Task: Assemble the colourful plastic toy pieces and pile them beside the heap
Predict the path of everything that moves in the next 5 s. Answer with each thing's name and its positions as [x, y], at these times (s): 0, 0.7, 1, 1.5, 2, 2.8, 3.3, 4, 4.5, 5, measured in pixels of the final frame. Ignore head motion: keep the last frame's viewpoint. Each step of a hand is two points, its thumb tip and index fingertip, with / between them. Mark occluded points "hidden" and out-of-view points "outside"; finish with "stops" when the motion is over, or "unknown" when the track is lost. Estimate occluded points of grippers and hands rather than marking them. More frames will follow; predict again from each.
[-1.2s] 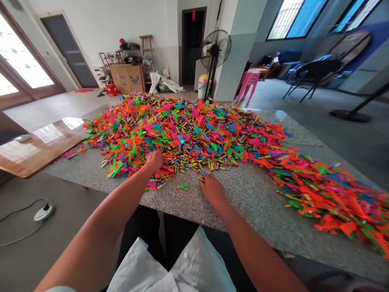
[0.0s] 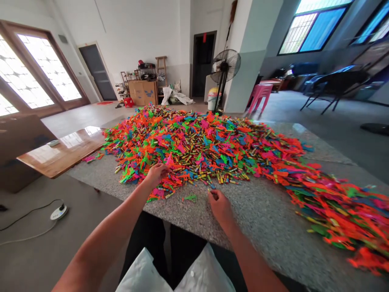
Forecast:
pink and orange plastic toy piece: [170, 164] [176, 182] [176, 182] [178, 185] [179, 186] [209, 195] hidden hidden hidden hidden
small blue plastic tube piece: [212, 189] [188, 187] [188, 189] [188, 190] [191, 190] hidden hidden hidden hidden hidden
blue and orange plastic toy piece: hidden hidden hidden hidden hidden hidden hidden [184, 186] [185, 195] [186, 196]
small yellow plastic tube piece: hidden hidden hidden hidden hidden hidden hidden [193, 181] [191, 189] [192, 192]
left hand: [169, 166]/[168, 167] [178, 184]/[179, 185] [180, 184]/[180, 185] [182, 186]/[181, 188] [185, 186]/[184, 188] [188, 188]/[188, 189] [187, 178]/[182, 175] [181, 186]/[181, 186] [185, 192]/[186, 195] [185, 195]/[187, 196]
right hand: [208, 192]/[209, 194] [190, 189]/[191, 188] [191, 190]/[191, 189] [191, 192]/[191, 191] [194, 194]/[194, 191] [222, 197]/[224, 197] [200, 197]/[197, 193] [192, 183]/[192, 183] [194, 190]/[191, 188] [195, 192]/[192, 191]

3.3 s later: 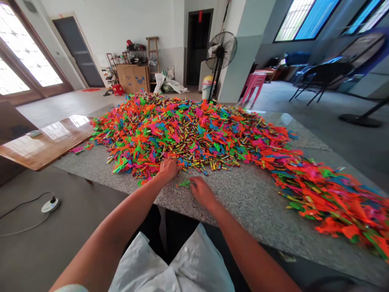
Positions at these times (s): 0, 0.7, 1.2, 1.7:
blue and orange plastic toy piece: hidden [178, 173] [179, 181] [180, 182]
small yellow plastic tube piece: hidden [187, 168] [185, 175] [186, 178]
left hand: [181, 166]/[176, 164] [175, 172]/[175, 173] [179, 178]/[180, 181] [179, 181]/[181, 183]
right hand: [193, 182]/[190, 179] [186, 170]/[186, 170] [188, 176]/[185, 175] [189, 178]/[186, 178]

